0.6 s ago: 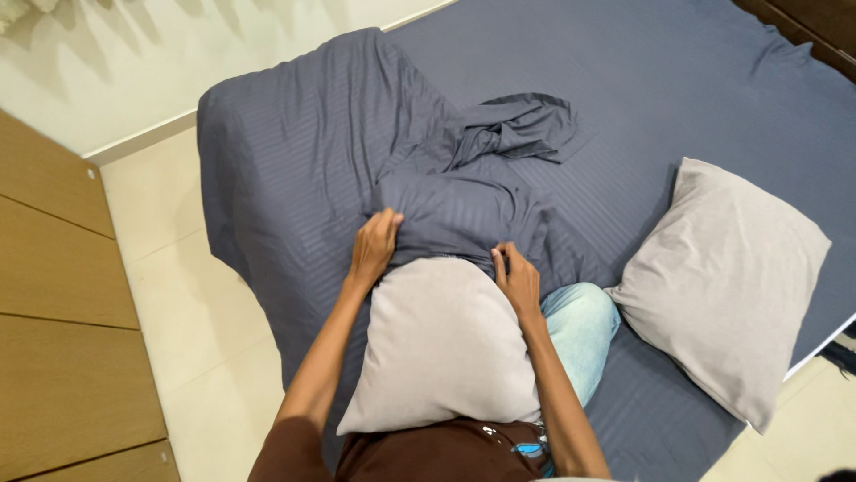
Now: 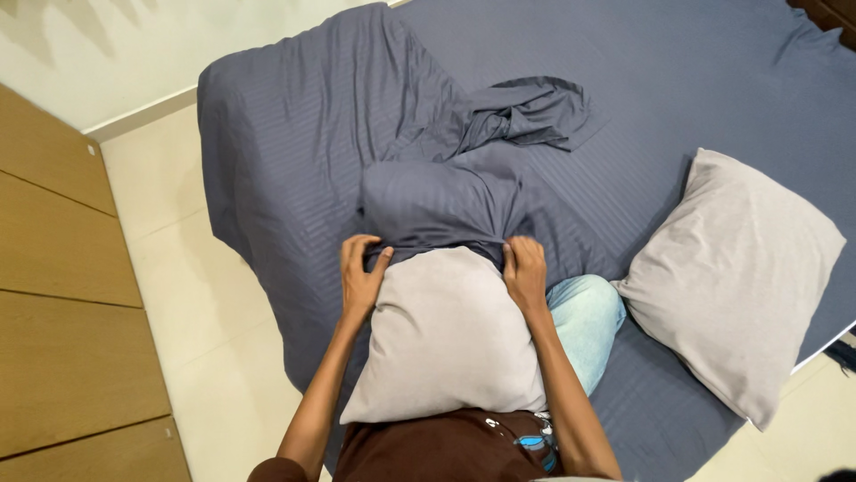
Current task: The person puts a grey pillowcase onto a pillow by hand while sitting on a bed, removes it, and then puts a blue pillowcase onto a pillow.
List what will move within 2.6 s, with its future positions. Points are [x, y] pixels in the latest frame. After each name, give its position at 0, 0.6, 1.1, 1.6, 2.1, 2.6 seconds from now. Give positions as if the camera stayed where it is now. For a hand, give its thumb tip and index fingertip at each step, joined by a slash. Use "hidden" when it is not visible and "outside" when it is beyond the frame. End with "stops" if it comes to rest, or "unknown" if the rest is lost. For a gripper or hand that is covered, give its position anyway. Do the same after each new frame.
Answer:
light grey pillow: [445, 328] [505, 282] [456, 328] [451, 349] stops
blue pillowcase: [441, 208] [447, 96] [415, 195] [408, 223] [411, 235] [423, 228]
left hand: [392, 254]/[377, 247] [549, 154]/[528, 122] [422, 221]/[406, 226] [394, 245]/[382, 243] [372, 275]/[367, 284] [372, 250]/[363, 237]
right hand: [506, 245]/[507, 245] [507, 292]/[493, 292] [530, 252]/[529, 241] [476, 227]/[475, 221] [467, 232]/[473, 225] [463, 258]/[471, 234]

